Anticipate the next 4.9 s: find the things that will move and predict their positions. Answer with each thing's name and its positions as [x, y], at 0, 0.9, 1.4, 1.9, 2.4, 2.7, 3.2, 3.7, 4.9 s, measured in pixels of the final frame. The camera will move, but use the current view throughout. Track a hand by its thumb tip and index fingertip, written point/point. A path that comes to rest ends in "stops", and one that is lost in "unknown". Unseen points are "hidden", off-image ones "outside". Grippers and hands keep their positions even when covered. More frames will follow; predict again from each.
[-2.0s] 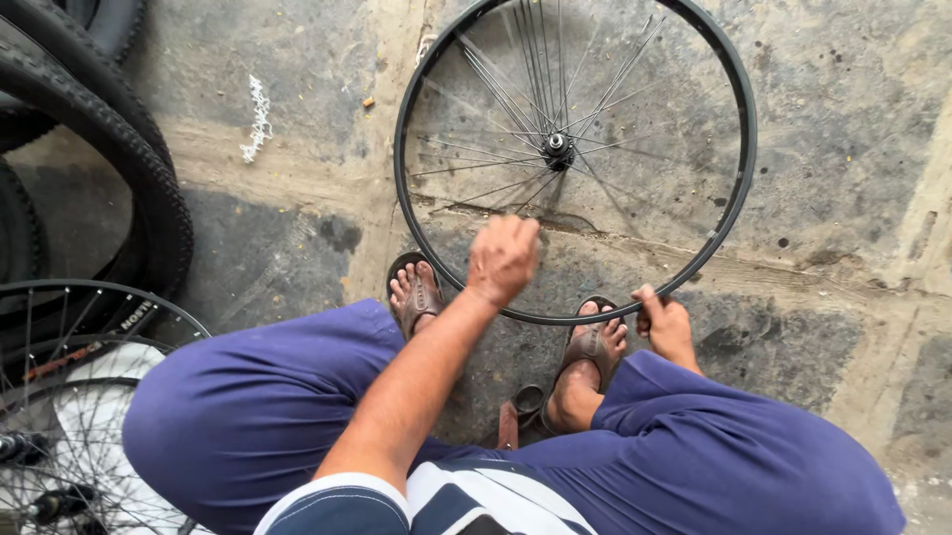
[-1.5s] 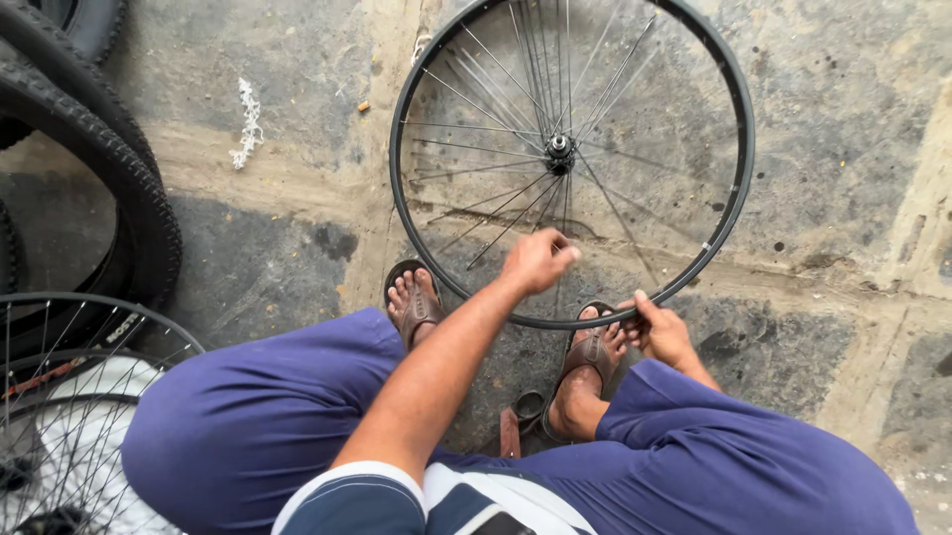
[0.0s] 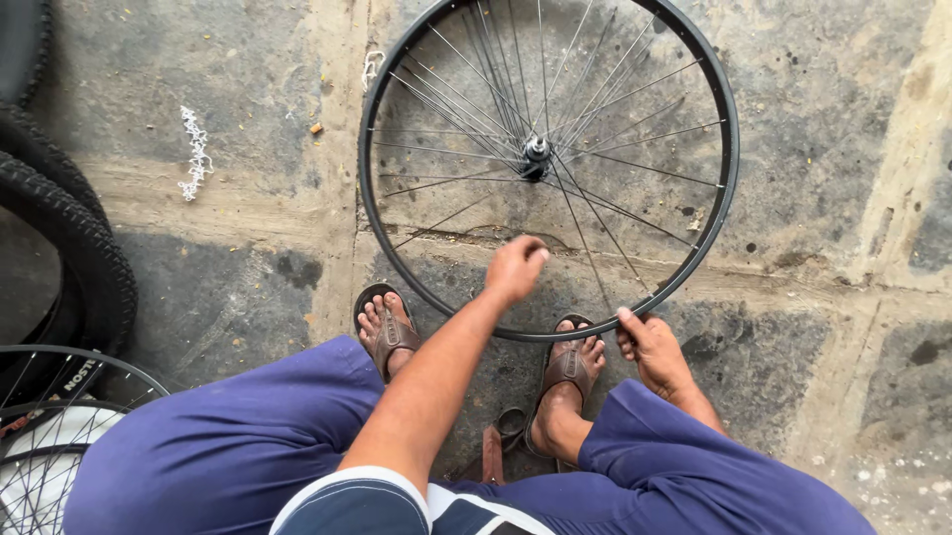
left hand: [549, 249]/[545, 242] [493, 197]/[487, 207] [609, 272]/[605, 265] [606, 302]/[600, 309] [626, 296]/[620, 310] [626, 295]/[620, 309] [624, 294]/[617, 309] [623, 293]/[617, 308] [619, 294]/[610, 304]
right hand: [626, 310]/[621, 327] [635, 291]/[631, 299] [613, 311]/[608, 303] [669, 313]/[657, 302] [661, 329]/[660, 328] [646, 338]/[649, 326] [634, 332]/[638, 325] [633, 327]/[638, 319] [613, 312]/[618, 304]

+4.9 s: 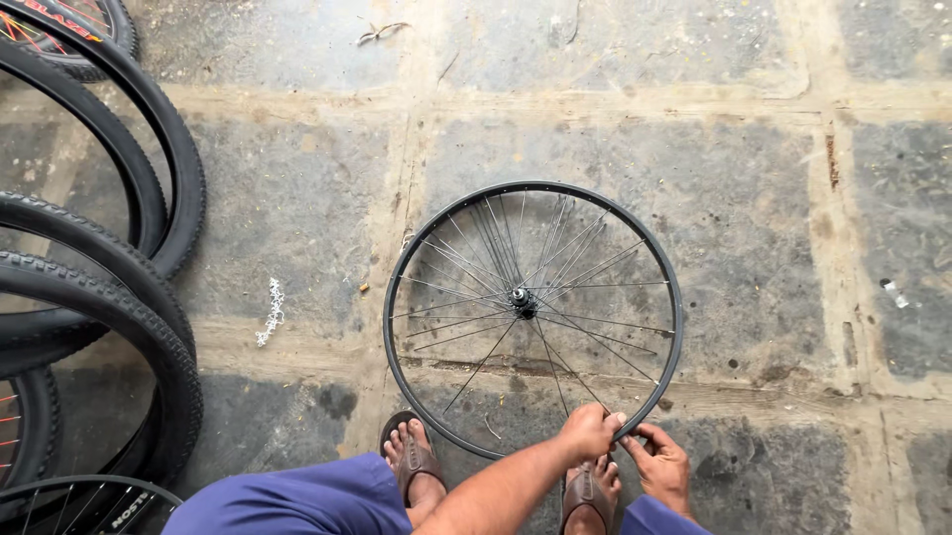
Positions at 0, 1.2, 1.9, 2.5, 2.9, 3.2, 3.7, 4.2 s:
left hand: [625, 417]/[619, 429] [630, 425]/[621, 438] [628, 424]/[624, 430] [628, 420]/[620, 434] [564, 405]/[550, 368] [601, 430]/[600, 431] [632, 420]/[625, 419] [634, 418]/[623, 420]
right hand: [625, 439]/[629, 431] [657, 447]/[650, 440] [639, 438]/[633, 433] [637, 433]/[631, 431] [646, 431]/[643, 427] [678, 416]/[676, 414] [662, 464]/[664, 452] [651, 456]/[661, 448]

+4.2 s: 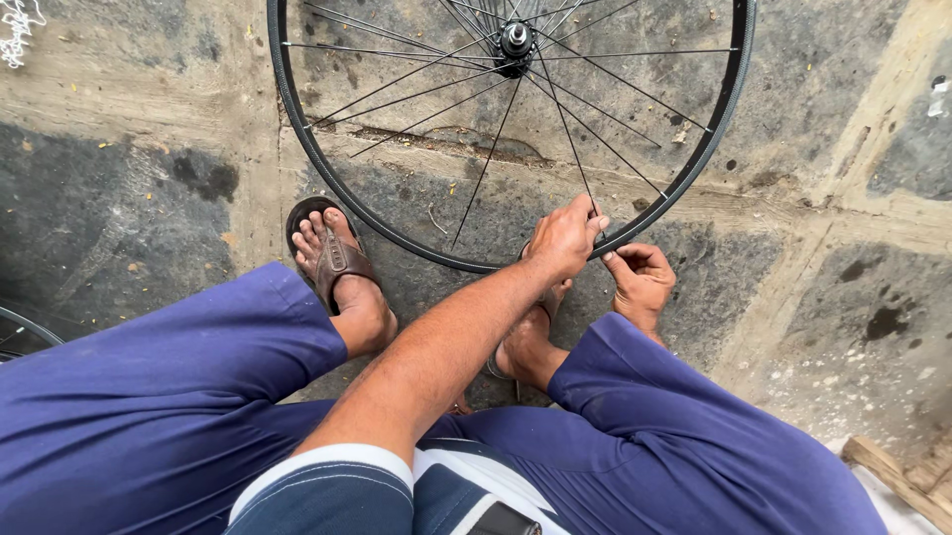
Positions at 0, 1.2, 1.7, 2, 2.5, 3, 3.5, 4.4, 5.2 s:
black spoked bicycle wheel: [515, 45] [504, 45] [505, 47] [505, 48] [502, 49] [501, 49] [501, 50] [494, 49] [524, 51]
left hand: [605, 219]/[590, 217] [594, 248]/[610, 222] [600, 240]/[607, 218] [600, 240]/[610, 214] [596, 236]/[608, 215] [594, 246]/[605, 218] [595, 237]/[605, 224] [594, 237]/[606, 217] [474, 86]/[480, 92]
right hand: [607, 255]/[622, 250] [600, 244]/[606, 234] [594, 242]/[599, 232] [592, 241]/[598, 233] [591, 243]/[596, 233] [589, 245]/[593, 234] [589, 246]/[595, 236] [589, 247]/[595, 239] [559, 265]/[563, 238]

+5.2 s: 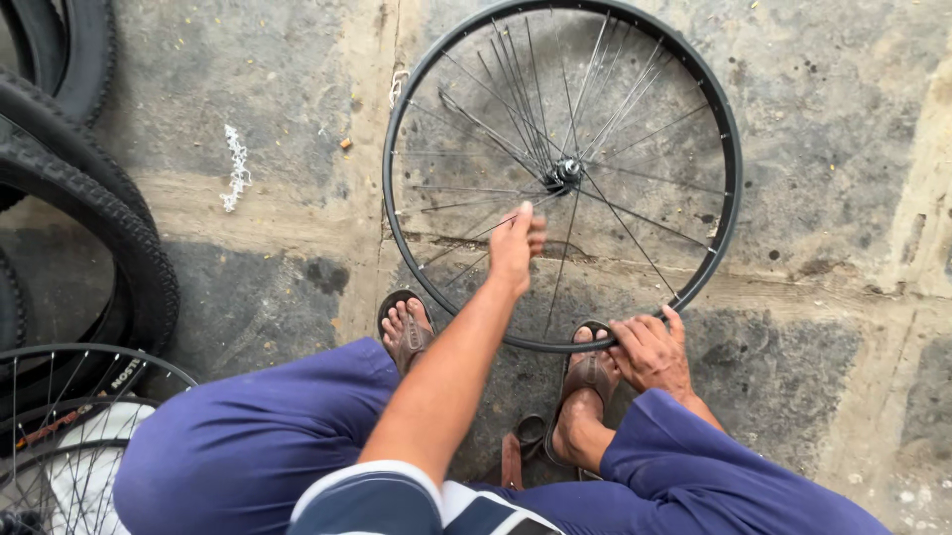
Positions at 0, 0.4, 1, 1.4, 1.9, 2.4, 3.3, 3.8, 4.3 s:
black spoked bicycle wheel: [564, 175] [563, 171] [558, 170] [551, 170] [538, 164] [537, 168] [548, 179] stops
left hand: [527, 203]/[533, 207] [519, 174]/[529, 164] [531, 214]/[525, 213] [616, 294]/[615, 289] [579, 300]/[575, 303] [591, 300]/[585, 297] [660, 301]/[656, 301] stops
right hand: [610, 350]/[610, 324] [606, 350]/[610, 330] [607, 345]/[624, 298] [609, 340]/[613, 323] [654, 371]/[669, 361] [692, 432]/[704, 432] [686, 334]/[691, 325] [674, 330]/[693, 329] [672, 326]/[689, 325]

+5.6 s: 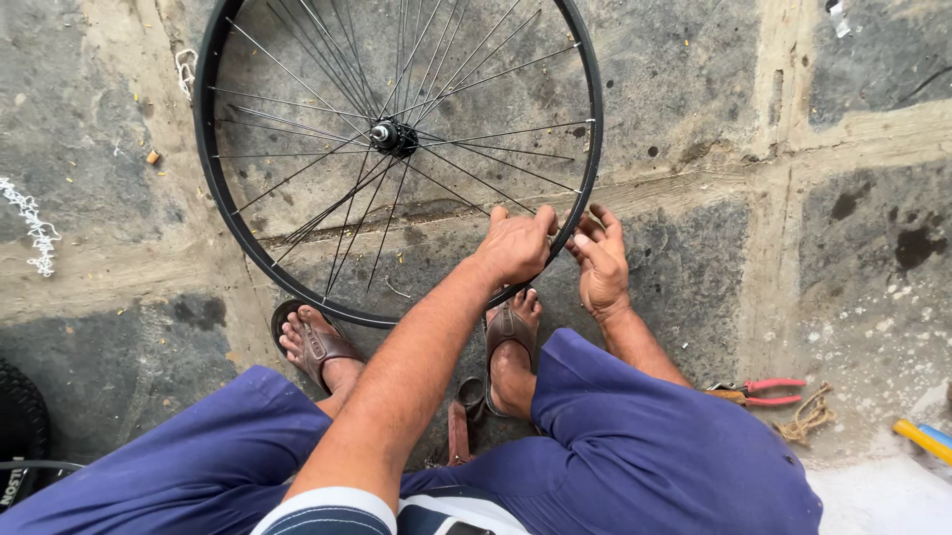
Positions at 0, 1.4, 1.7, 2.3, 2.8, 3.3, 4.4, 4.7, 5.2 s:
black spoked bicycle wheel: [393, 137] [388, 132] [383, 132] [397, 135] [404, 127] [403, 128] [405, 125] [403, 123] [413, 120]
left hand: [541, 240]/[549, 225] [512, 240]/[520, 219] [512, 239]/[519, 220] [542, 248]/[548, 226] [556, 250]/[561, 227] [549, 252]/[561, 222] [526, 241]/[523, 238] [549, 240]/[535, 209] [513, 270]/[505, 260]
right hand: [581, 240]/[594, 207] [676, 346]/[685, 340] [675, 335]/[678, 326] [558, 275]/[557, 268] [566, 269]/[567, 263] [565, 270]/[567, 264] [567, 266]/[569, 258] [567, 264]/[568, 258] [579, 260]/[583, 251]

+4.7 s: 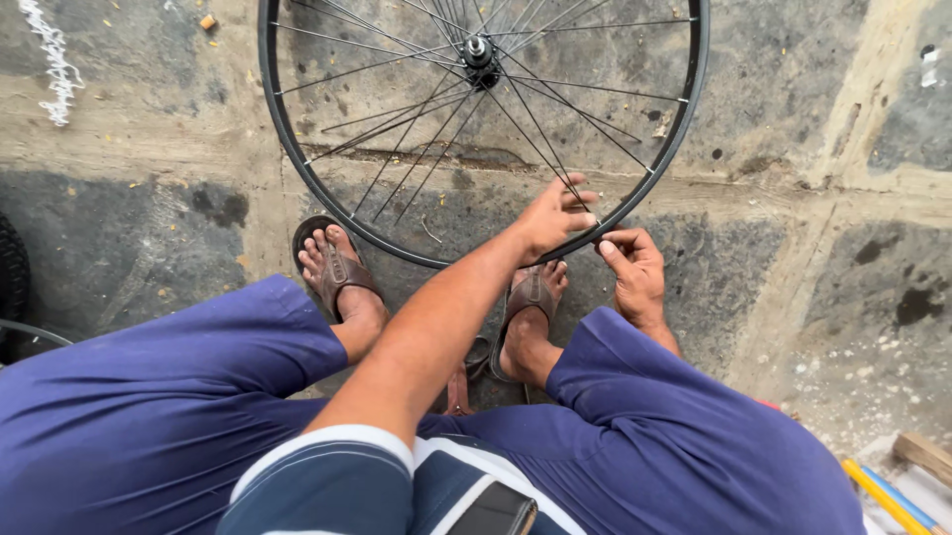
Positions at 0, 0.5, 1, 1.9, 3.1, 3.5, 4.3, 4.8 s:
left hand: [591, 218]/[583, 184] [549, 240]/[543, 227] [588, 226]/[578, 219] [582, 226]/[572, 220] [577, 264]/[580, 234] [511, 274]/[530, 246] [502, 274]/[526, 246] [509, 268]/[519, 245]
right hand: [605, 246]/[608, 240] [619, 244]/[625, 237] [603, 263]/[609, 255] [589, 257]/[604, 258] [592, 244]/[602, 240] [587, 235]/[595, 230] [588, 234]/[600, 228] [586, 217]/[595, 210]

